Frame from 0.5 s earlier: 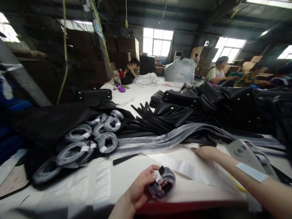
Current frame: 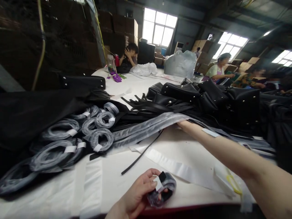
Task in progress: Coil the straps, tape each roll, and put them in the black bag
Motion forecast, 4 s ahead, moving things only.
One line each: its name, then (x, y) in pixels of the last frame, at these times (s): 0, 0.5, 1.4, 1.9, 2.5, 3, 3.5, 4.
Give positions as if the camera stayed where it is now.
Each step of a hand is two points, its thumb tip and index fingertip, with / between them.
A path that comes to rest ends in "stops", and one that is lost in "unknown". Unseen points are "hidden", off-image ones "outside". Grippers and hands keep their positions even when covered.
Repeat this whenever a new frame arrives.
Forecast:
plastic-sleeved black strap: (162, 189) (161, 189) outside outside outside outside outside outside
white paper strip: hidden hidden (156, 145) outside (180, 184) (184, 194) stops
left hand: (157, 182)/(159, 176) (158, 184)/(160, 177) outside/(162, 202) outside outside unknown

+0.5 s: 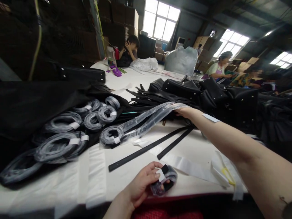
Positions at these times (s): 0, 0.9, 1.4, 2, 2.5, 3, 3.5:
plastic-sleeved black strap: (164, 180) (170, 208) outside outside outside outside outside
white paper strip: hidden (158, 140) outside (181, 176) (184, 185) stops
left hand: (161, 175)/(163, 169) (168, 208)/(165, 192) outside outside unknown

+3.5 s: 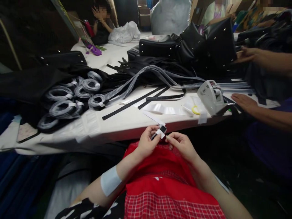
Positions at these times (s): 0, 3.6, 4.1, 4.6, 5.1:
large black bag: (30, 94) outside (9, 85) outside (25, 93)
left hand: (164, 135)/(160, 130) (84, 91)/(83, 84) (79, 87)/(76, 81) outside outside
right hand: (166, 137)/(167, 143) (90, 98)/(95, 102) (105, 102)/(109, 109) (94, 93)/(95, 98) (98, 113)/(101, 118)

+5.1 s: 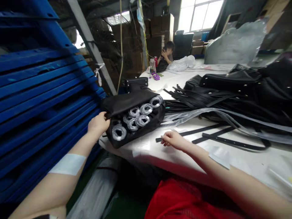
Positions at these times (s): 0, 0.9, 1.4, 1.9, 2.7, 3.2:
plastic-sleeved black strap: hidden (230, 131) outside (213, 166) outside outside
large black bag: (130, 113) (152, 141) stops
left hand: (110, 118)/(107, 113) (202, 136)/(204, 135) outside (228, 166)/(235, 172) (241, 197)/(235, 206) outside
right hand: (161, 137)/(162, 144) (279, 212)/(256, 207) outside outside outside outside

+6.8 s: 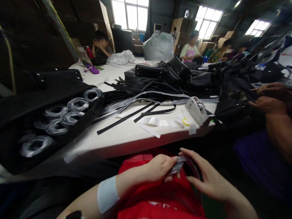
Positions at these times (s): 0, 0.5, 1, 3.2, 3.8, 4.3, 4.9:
plastic-sleeved black strap: (179, 164) (165, 147) (169, 147) (164, 154) (155, 186) (152, 184) (153, 183)
white paper strip: (150, 131) (150, 131) (150, 131) (150, 131) (150, 131) (148, 150) (165, 182)
left hand: (180, 159)/(181, 184) (170, 160)/(165, 153) (165, 134)/(172, 161) (159, 143)/(162, 145) (156, 169)/(158, 174) (151, 165)/(154, 170) (152, 164)/(155, 170)

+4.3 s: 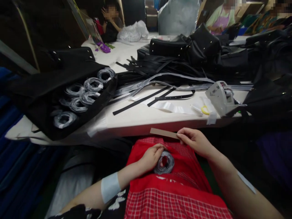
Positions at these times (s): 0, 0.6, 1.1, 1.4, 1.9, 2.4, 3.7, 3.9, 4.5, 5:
plastic-sleeved black strap: (164, 163) (165, 162) (165, 163) (165, 162) (167, 164) (171, 164) (171, 164) (169, 162) (169, 146) (178, 151)
white paper strip: (164, 133) (185, 167) (181, 168) (181, 163) (171, 155) (175, 153) (174, 152) (170, 156) (175, 140) (186, 149)
left hand: (165, 147)/(166, 151) (166, 147)/(168, 152) (168, 148)/(168, 151) (168, 147)/(169, 150) (169, 150)/(173, 155) (174, 159)/(176, 160) (175, 159)/(170, 153) (174, 165)/(170, 157) (173, 138)/(173, 137) (179, 143)/(178, 144)
right hand: (178, 134)/(176, 136) (198, 159)/(195, 161) (186, 166)/(193, 174) (183, 161)/(190, 170) (171, 154)/(171, 155) (170, 147)/(169, 154) (173, 154)/(175, 157) (171, 153)/(173, 155) (183, 145)/(175, 139) (248, 100)/(243, 103)

